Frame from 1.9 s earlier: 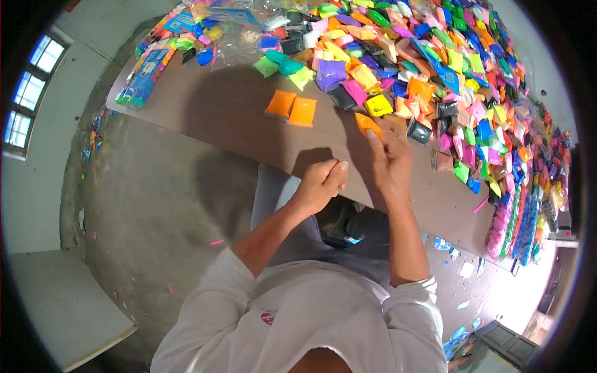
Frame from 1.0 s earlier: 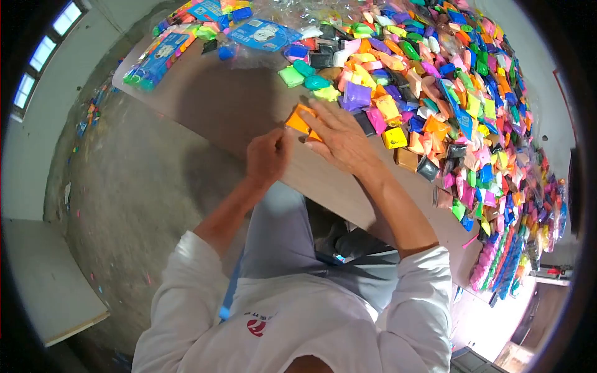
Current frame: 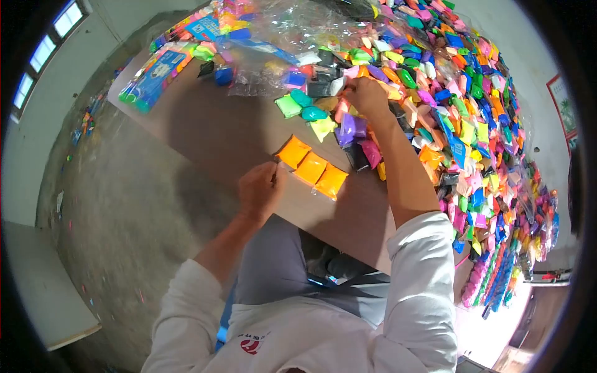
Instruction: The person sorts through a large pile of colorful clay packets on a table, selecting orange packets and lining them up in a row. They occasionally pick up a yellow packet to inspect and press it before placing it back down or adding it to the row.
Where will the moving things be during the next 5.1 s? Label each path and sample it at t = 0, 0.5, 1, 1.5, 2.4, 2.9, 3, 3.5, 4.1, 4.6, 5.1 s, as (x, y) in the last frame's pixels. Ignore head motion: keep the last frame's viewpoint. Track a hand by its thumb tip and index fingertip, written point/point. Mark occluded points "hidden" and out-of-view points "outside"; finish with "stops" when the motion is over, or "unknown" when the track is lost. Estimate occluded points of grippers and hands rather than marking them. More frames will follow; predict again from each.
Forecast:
orange clay packet: hidden (358, 85) (376, 175) (358, 249) (355, 260) (363, 223) (364, 203) (353, 197) stops
pale orange clay packet: (382, 138) (382, 138) (382, 138) (382, 138) (382, 138) (382, 138) (382, 138) (382, 138) (386, 142) (389, 145) (394, 155)
left hand: (279, 167)/(271, 179) (278, 168)/(272, 179) (322, 197)/(322, 213) (365, 255)/(363, 252) (358, 265)/(356, 269) (352, 238)/(344, 246) (342, 225)/(333, 233) (328, 228)/(321, 226) (331, 227)/(324, 227) (329, 225)/(325, 225) (331, 225)/(327, 223)
right hand: (346, 93)/(349, 89) (356, 81)/(360, 81) (396, 172)/(390, 166) (369, 264)/(363, 254) (357, 280)/(359, 264) (372, 239)/(379, 218) (371, 218)/(378, 198) (354, 215)/(366, 201) (384, 150)/(386, 137) (392, 157)/(399, 149) (376, 134)/(382, 130)

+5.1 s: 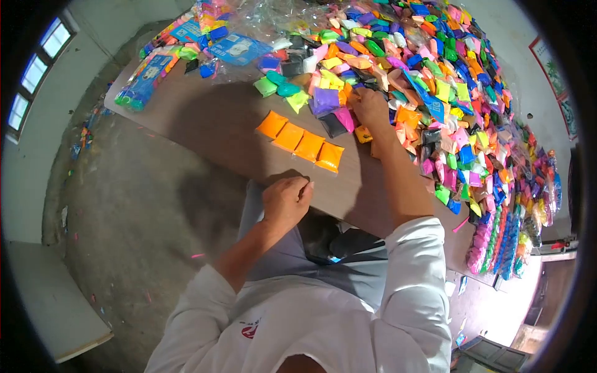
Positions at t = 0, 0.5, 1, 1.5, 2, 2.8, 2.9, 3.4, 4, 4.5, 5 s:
orange clay packet: (354, 97) (354, 162) (355, 188) (355, 192) (359, 184) (351, 165) stops
orange clay packet: (344, 94) (344, 94) (344, 94) (344, 94) (344, 94) (344, 94) (344, 94) (346, 94) (367, 192) (352, 233) (361, 249)
left hand: (311, 185)/(307, 183) (337, 183)/(334, 196) (349, 192)/(341, 198) (351, 197)/(342, 202) (350, 194)/(339, 204) (344, 194)/(335, 199) (343, 194)/(332, 204) (343, 195)/(335, 200) (356, 199)/(346, 203) (348, 234)/(348, 238) (356, 254)/(353, 254)
right hand: (350, 100)/(356, 97) (365, 168)/(361, 170) (356, 184)/(350, 183) (357, 187)/(354, 181) (359, 182)/(361, 172) (354, 156)/(356, 148) (359, 132)/(359, 125) (341, 97)/(352, 94) (367, 195)/(369, 183) (366, 234)/(356, 232) (377, 250)/(364, 242)

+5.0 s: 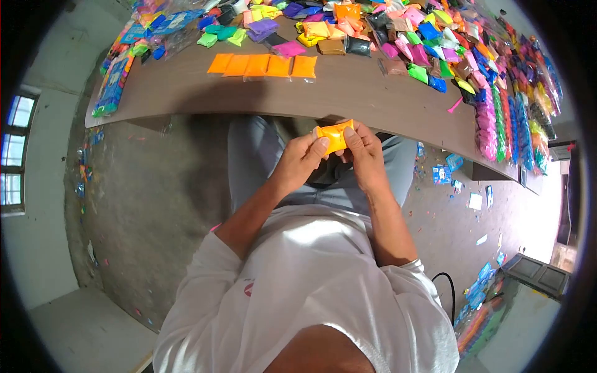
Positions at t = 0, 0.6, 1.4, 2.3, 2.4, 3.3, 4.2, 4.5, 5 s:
orange clay packet: (335, 136) (335, 148) (334, 150) (340, 154) (337, 153) (348, 85) (330, 69) stops
magenta clay packet: (288, 49) (288, 49) (288, 49) (288, 49) (288, 49) (288, 49) (287, 41) (286, 34) (292, 36)
left hand: (326, 140)/(330, 146) (331, 146)/(325, 154) (325, 135)/(329, 155) (330, 140)/(330, 160) (326, 135)/(327, 158) (324, 104)/(321, 123) (298, 87)/(290, 95) stops
right hand: (350, 129)/(336, 128) (350, 151)/(346, 144) (334, 166)/(338, 135) (341, 149)/(334, 145) (342, 147)/(333, 144) (354, 74)/(350, 71) (287, 43)/(280, 34) (290, 36)/(290, 29) (343, 9)/outside

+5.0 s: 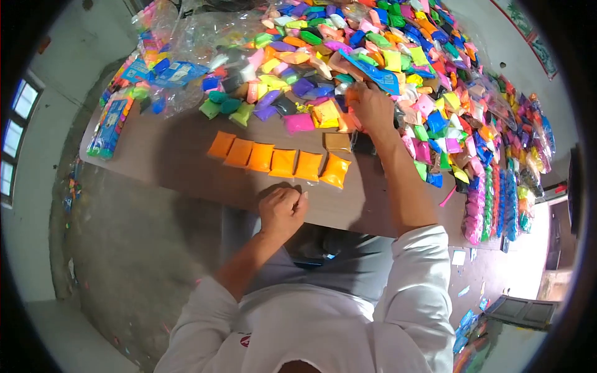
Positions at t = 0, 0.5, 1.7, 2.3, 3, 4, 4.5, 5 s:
orange clay packet: (354, 96) (354, 158) (333, 253) (328, 252) (325, 257) (330, 245) stops
left hand: (305, 194)/(296, 202) (302, 195)/(300, 202) (322, 251)/(322, 257) (321, 259)/(323, 264) (320, 258)/(317, 264) (315, 249)/(315, 255) (317, 254)/(317, 254) (317, 254)/(314, 255)
right hand: (356, 97)/(357, 85) (357, 147)/(355, 155) (366, 238)/(357, 235) (344, 261)/(340, 256) (333, 263)/(326, 263) (330, 265)/(327, 257) (336, 255)/(330, 244) (343, 255)/(333, 251)

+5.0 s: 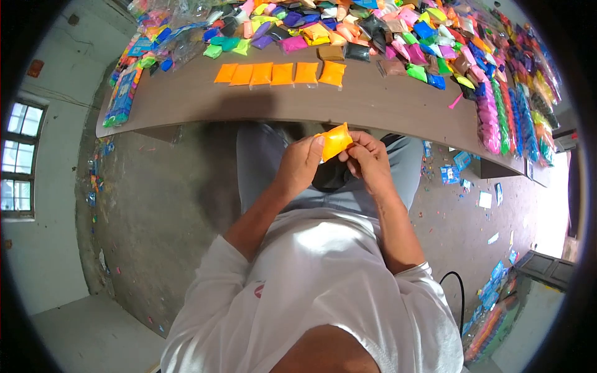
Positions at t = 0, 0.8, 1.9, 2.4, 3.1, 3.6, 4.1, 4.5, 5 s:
orange clay packet: (335, 141) (344, 151) (339, 147) (337, 149) (340, 151) (337, 158) (334, 153) stops
left hand: (322, 138)/(322, 148) (329, 140)/(341, 156) (341, 151)/(341, 152) (337, 151)/(337, 162) (335, 154)/(338, 161) (346, 169)/(340, 165) (340, 157)/(343, 162) (340, 156)/(346, 161) (336, 158)/(341, 161)
right hand: (349, 137)/(340, 138) (354, 156)/(347, 142) (353, 146)/(350, 138) (355, 149)/(352, 148) (359, 150)/(352, 148) (350, 159)/(345, 149) (355, 154)/(347, 149) (349, 159)/(350, 148) (354, 157)/(357, 160)

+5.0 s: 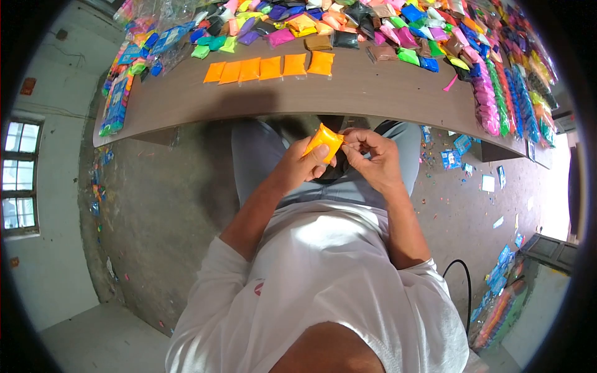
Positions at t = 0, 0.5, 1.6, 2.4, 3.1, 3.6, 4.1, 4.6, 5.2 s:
orange clay packet: (324, 143) (328, 142) (324, 147) (337, 115) (333, 56) hidden hidden hidden hidden
left hand: (328, 148)/(334, 151) (330, 144)/(338, 149) (326, 148)/(334, 160) (333, 121)/(336, 141) (281, 76)/(278, 90) (289, 84)/(282, 92) (289, 87)/(283, 93) stops
right hand: (346, 146)/(351, 149) (372, 144)/(381, 120) (332, 129)/(324, 135) (340, 107)/(334, 98) (328, 64)/(327, 45) (312, 71)/(311, 51) (290, 77)/(280, 55) (220, 80)/(209, 60) (268, 78)/(250, 58)

